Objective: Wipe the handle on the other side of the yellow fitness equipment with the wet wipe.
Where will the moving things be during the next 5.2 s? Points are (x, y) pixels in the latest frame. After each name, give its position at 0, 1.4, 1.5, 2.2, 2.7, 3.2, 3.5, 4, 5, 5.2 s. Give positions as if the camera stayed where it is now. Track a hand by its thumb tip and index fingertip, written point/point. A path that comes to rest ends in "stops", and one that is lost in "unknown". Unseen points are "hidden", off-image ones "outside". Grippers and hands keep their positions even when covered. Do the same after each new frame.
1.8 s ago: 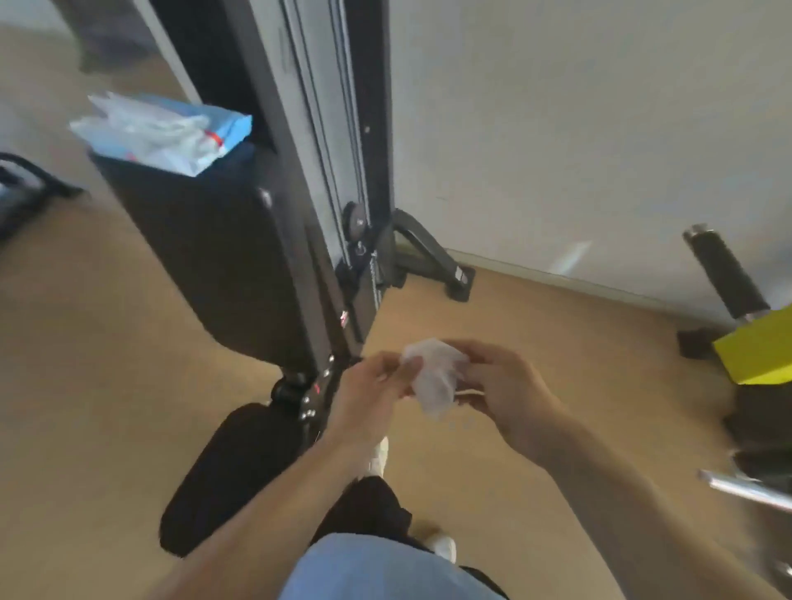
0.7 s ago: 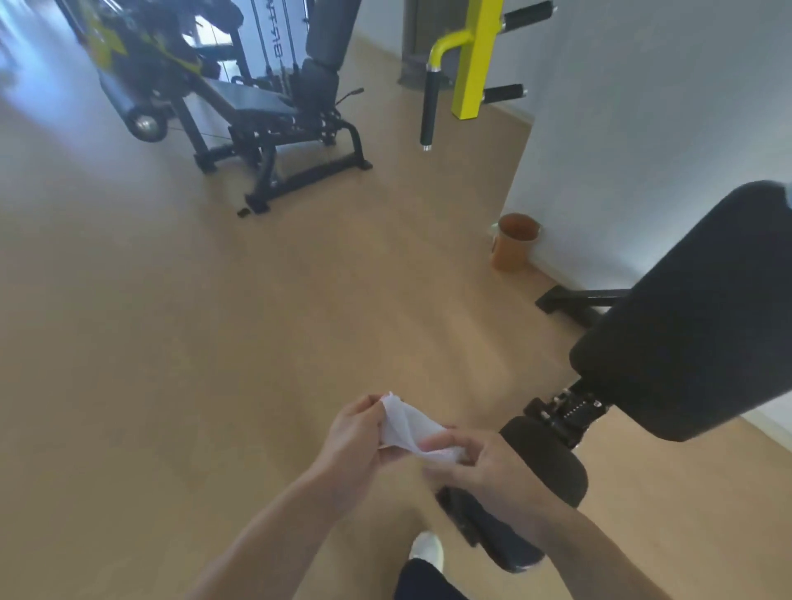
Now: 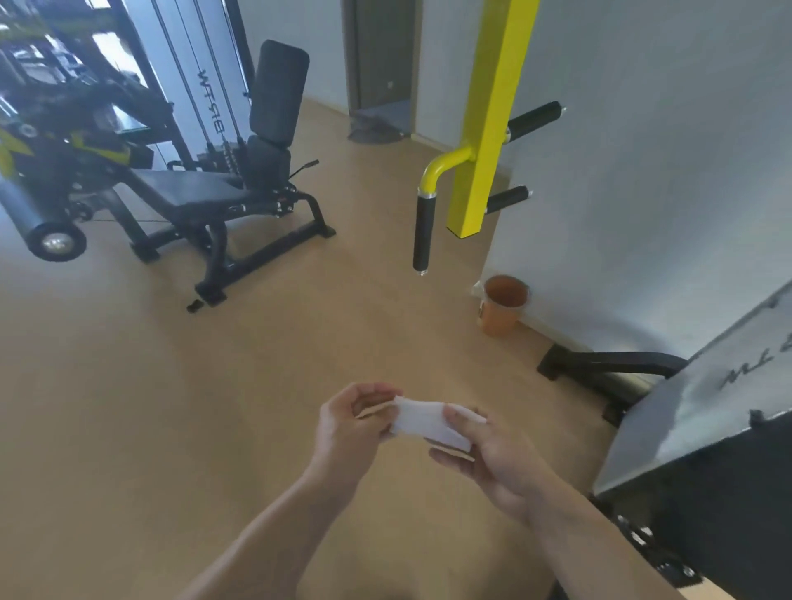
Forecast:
white wet wipe: (429, 422) (410, 201) (408, 198) (415, 240) (420, 227) (419, 228) (415, 233) (414, 218) (417, 237) (430, 225)
left hand: (394, 414)/(396, 397) (435, 164)/(441, 166) (435, 166)/(442, 168) (442, 159)/(444, 170) (445, 161)/(449, 174) stops
right hand: (444, 412)/(438, 419) (411, 191)/(416, 196) (410, 188)/(415, 193) (416, 227)/(422, 236) (424, 213)/(430, 213) (421, 213)/(422, 223) (428, 216)/(427, 222) (422, 210)/(435, 201) (416, 223)/(421, 236) (423, 206)/(435, 215)

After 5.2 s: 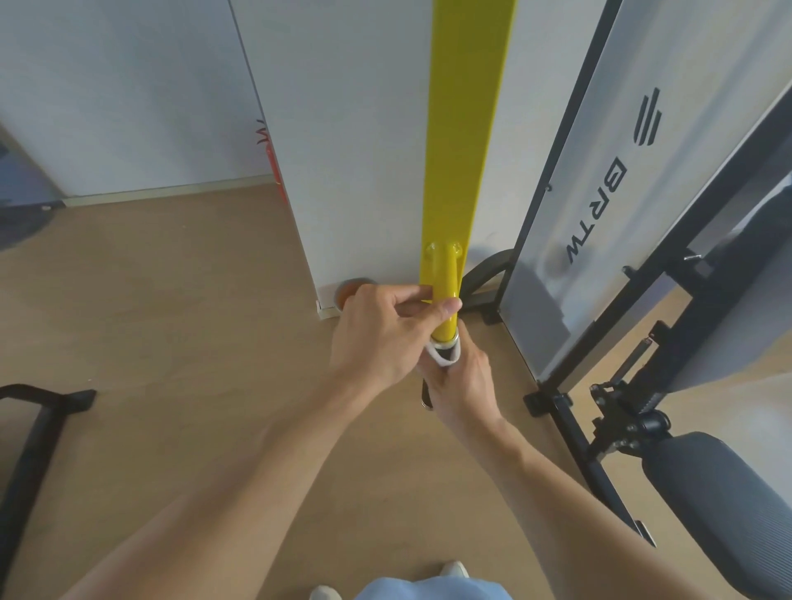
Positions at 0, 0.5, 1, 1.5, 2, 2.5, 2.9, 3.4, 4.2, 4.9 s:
white wet wipe: (443, 359) (433, 389) (429, 410) (310, 339) (346, 260) (430, 228) (425, 244) (427, 272) (417, 270) (416, 242)
left hand: (460, 295)/(446, 295) (465, 298)/(449, 299) (435, 317)/(431, 307) (298, 299)/(314, 320) (347, 253)/(351, 260) (424, 212)/(431, 212) (428, 222)/(435, 226) (427, 225)/(430, 228) (418, 223)/(416, 225) (421, 222)/(422, 226)
right hand: (414, 343)/(424, 338) (419, 385)/(426, 380) (418, 408)/(429, 408) (292, 345)/(307, 350) (357, 252)/(334, 242) (396, 230)/(430, 235) (416, 242)/(431, 253) (419, 277)/(439, 277) (412, 270)/(429, 274) (414, 244)/(431, 245)

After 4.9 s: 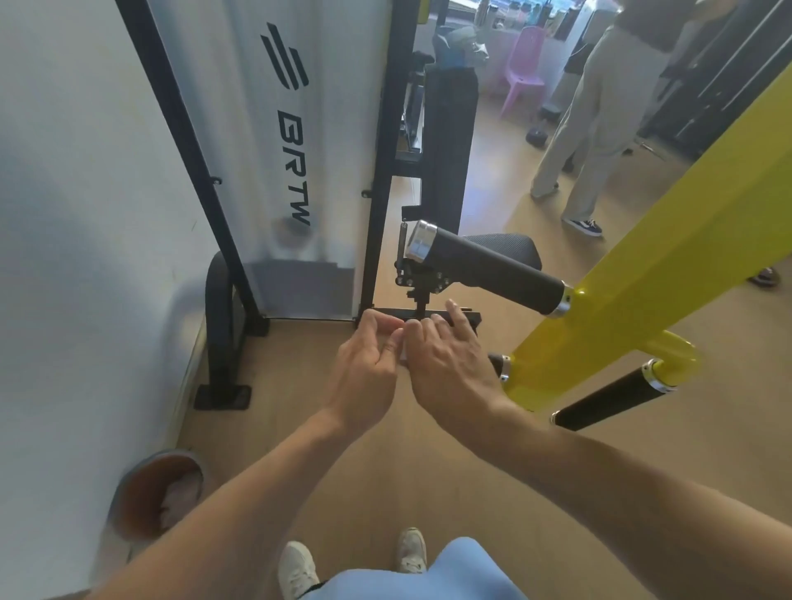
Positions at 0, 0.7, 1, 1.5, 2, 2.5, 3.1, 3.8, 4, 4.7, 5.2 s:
white wet wipe: (405, 348) (452, 344) (499, 225) (436, 235) (448, 259) (485, 265) (478, 267) (472, 268) (445, 261) (481, 292) (493, 291)
left hand: (402, 327)/(405, 330) (401, 324)/(401, 320) (398, 249)/(410, 243) (430, 208)/(434, 206) (426, 219)/(431, 219) (426, 223)/(427, 222) (433, 228)/(430, 230) (432, 229)/(430, 231) (428, 229)/(435, 234) (432, 236)/(429, 243) (428, 236)/(437, 223)
right hand: (421, 351)/(418, 332) (460, 346)/(454, 338) (506, 227)/(517, 218) (434, 263)/(434, 206) (414, 271)/(446, 219) (463, 273)/(489, 254) (464, 273)/(487, 256) (435, 270)/(454, 222) (422, 265)/(438, 184) (502, 330)/(517, 294) (520, 290)/(547, 283)

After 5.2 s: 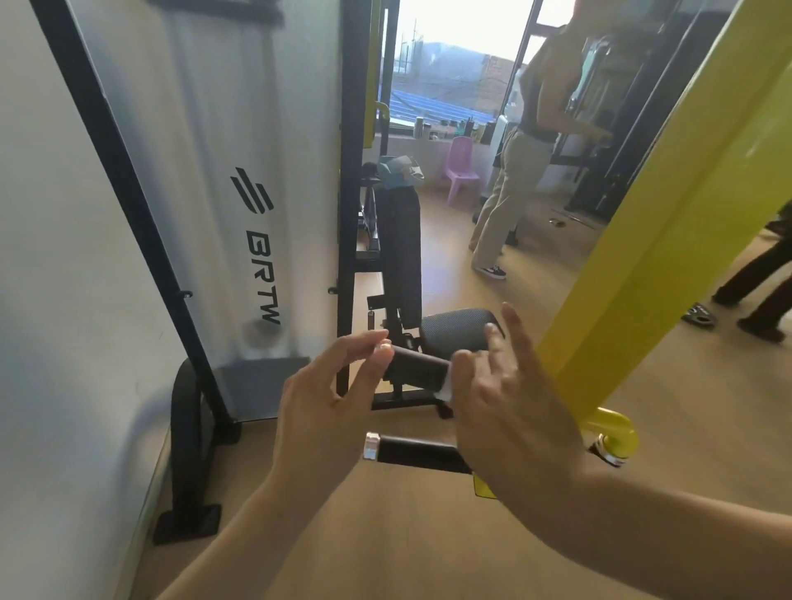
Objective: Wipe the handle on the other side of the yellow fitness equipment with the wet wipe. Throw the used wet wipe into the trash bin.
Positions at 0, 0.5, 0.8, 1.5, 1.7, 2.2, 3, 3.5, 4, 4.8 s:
white wet wipe: (445, 386) (418, 369) (432, 371) (630, 488) (625, 468) (573, 452) (583, 431) (563, 475) (552, 514) outside
left hand: (381, 351)/(388, 337) (379, 345)/(388, 325) (369, 352)/(376, 330) (553, 516)/(545, 487) (636, 496)/(627, 461) (592, 463)/(613, 391) (616, 479)/(618, 387) (614, 490)/(614, 394) (606, 502)/(615, 415) outside
right hand: (467, 384)/(490, 373) (436, 364)/(444, 361) (450, 374)/(457, 368) (631, 475)/(616, 472) (628, 463)/(611, 453) (573, 451)/(560, 437) (574, 437)/(565, 425) (540, 486)/(530, 462) (529, 517)/(518, 525) outside

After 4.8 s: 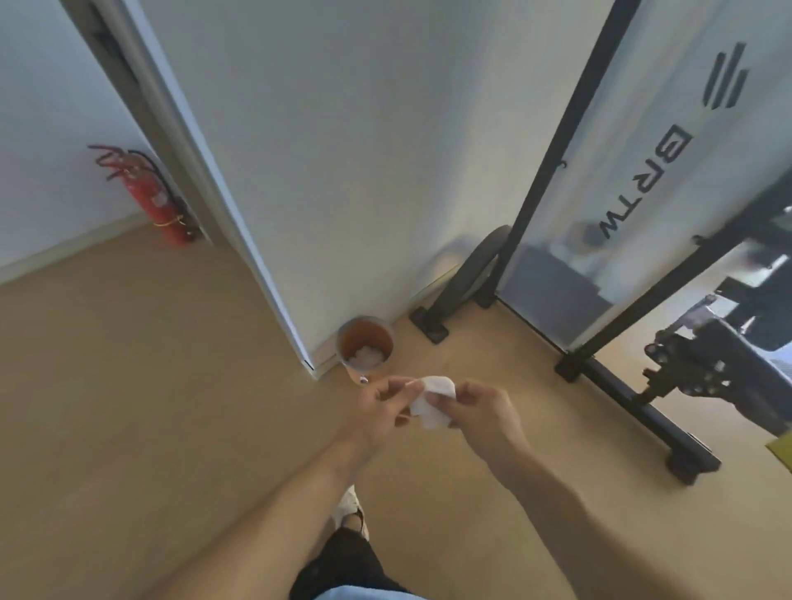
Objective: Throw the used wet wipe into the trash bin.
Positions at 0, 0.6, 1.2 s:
white wet wipe: (432, 401) (366, 315) (378, 342)
left hand: (418, 386)/(422, 391) (351, 306)/(353, 307) (359, 319)/(360, 322)
right hand: (427, 393)/(439, 411) (371, 315)/(371, 319) (381, 342)/(388, 339)

